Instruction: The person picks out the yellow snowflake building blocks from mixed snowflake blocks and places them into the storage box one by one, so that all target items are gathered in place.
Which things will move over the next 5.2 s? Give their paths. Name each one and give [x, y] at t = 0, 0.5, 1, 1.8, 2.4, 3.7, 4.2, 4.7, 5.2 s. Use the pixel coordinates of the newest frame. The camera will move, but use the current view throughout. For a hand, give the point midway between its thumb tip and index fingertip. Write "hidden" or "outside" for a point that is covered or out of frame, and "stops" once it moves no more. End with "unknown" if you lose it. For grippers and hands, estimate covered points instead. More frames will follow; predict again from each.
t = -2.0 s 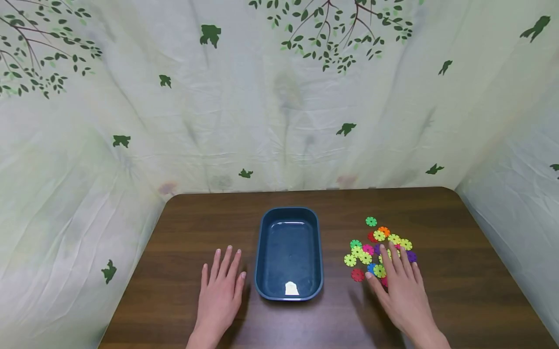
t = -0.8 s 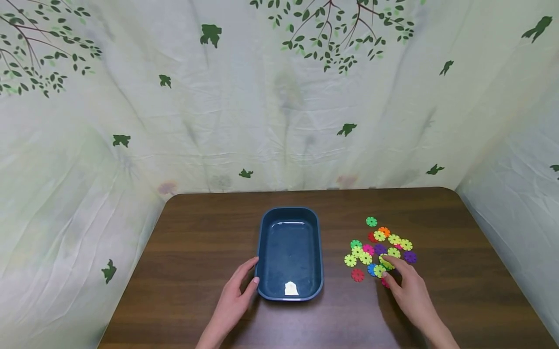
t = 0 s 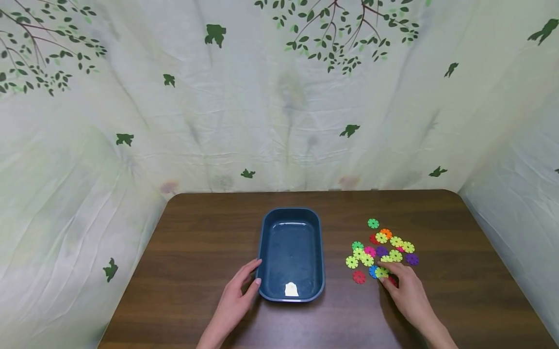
yellow snowflake block: [382, 272] [382, 273] [383, 272] [384, 276] [377, 269] [340, 246] [317, 245] [303, 245] [290, 242]
right hand: [371, 270] [370, 271] [370, 270] [374, 272] [369, 266] [333, 246] [310, 243] [296, 244] [282, 239]

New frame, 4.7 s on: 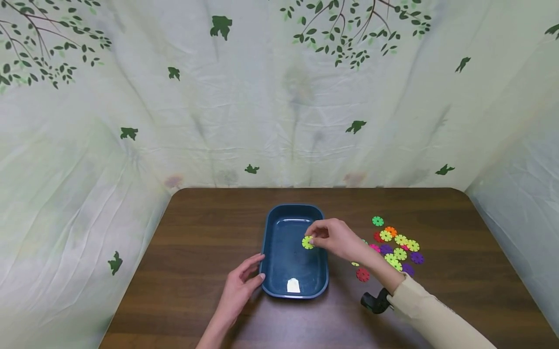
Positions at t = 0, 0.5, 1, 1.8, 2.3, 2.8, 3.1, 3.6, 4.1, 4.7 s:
yellow snowflake block: [307, 242] [294, 239] [284, 227] [277, 240] [276, 259] [275, 267] stops
right hand: [300, 241] [286, 236] [277, 225] [269, 237] [267, 255] [265, 263] [266, 264] [267, 266] [267, 259] [269, 243]

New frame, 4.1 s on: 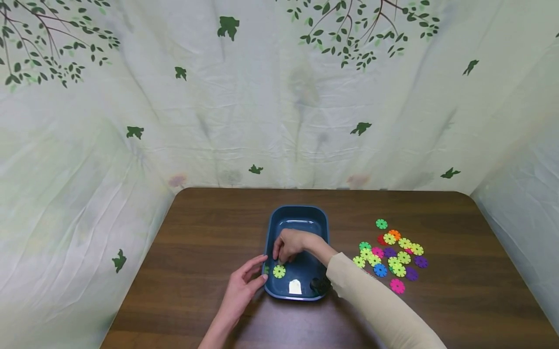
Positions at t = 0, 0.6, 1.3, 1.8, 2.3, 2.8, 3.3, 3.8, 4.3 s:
right hand: [270, 260] [272, 244] [288, 244] [313, 242] [339, 252] [350, 259] [349, 262] [347, 263] [350, 257]

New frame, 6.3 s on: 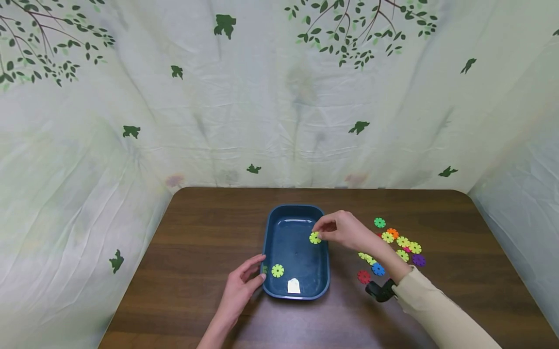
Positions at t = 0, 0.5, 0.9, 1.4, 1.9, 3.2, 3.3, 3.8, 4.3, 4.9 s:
yellow snowflake block: [315, 238] [306, 240] [300, 244] [290, 245] [282, 248] [279, 257] stops
right hand: [307, 236] [297, 239] [291, 241] [281, 241] [273, 244] [269, 252] [269, 250] [269, 240] [279, 237] [299, 233]

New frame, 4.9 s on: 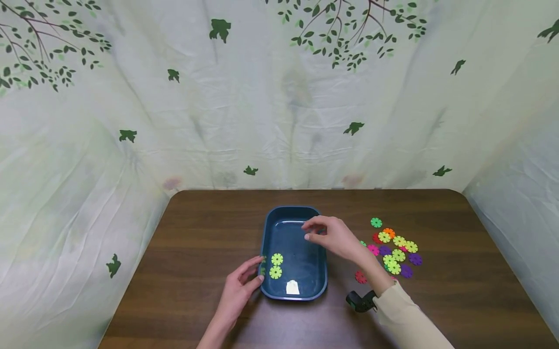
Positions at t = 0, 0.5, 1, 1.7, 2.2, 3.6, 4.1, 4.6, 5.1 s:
yellow snowflake block: [394, 268] [394, 268] [394, 268] [394, 268] [395, 258] [349, 238] [329, 233] [313, 225] [298, 228]
right hand: [296, 234] [324, 242] [355, 256] [384, 265] [384, 260] [341, 238] [320, 231] [303, 225] [288, 226]

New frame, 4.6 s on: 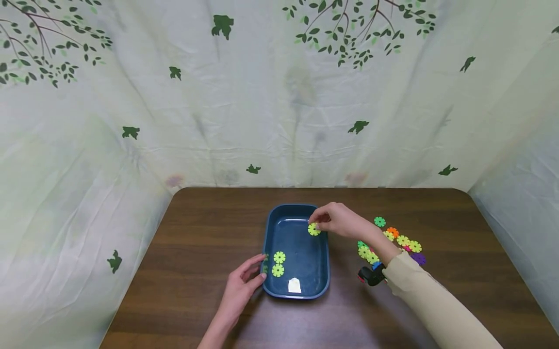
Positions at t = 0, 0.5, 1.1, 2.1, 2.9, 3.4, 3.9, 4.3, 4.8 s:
yellow snowflake block: [314, 229] [299, 231] [286, 235] [280, 242] stops
right hand: [305, 227] [290, 228] [278, 232] [272, 238] [271, 236] [272, 229] [278, 227] [295, 228] [322, 234]

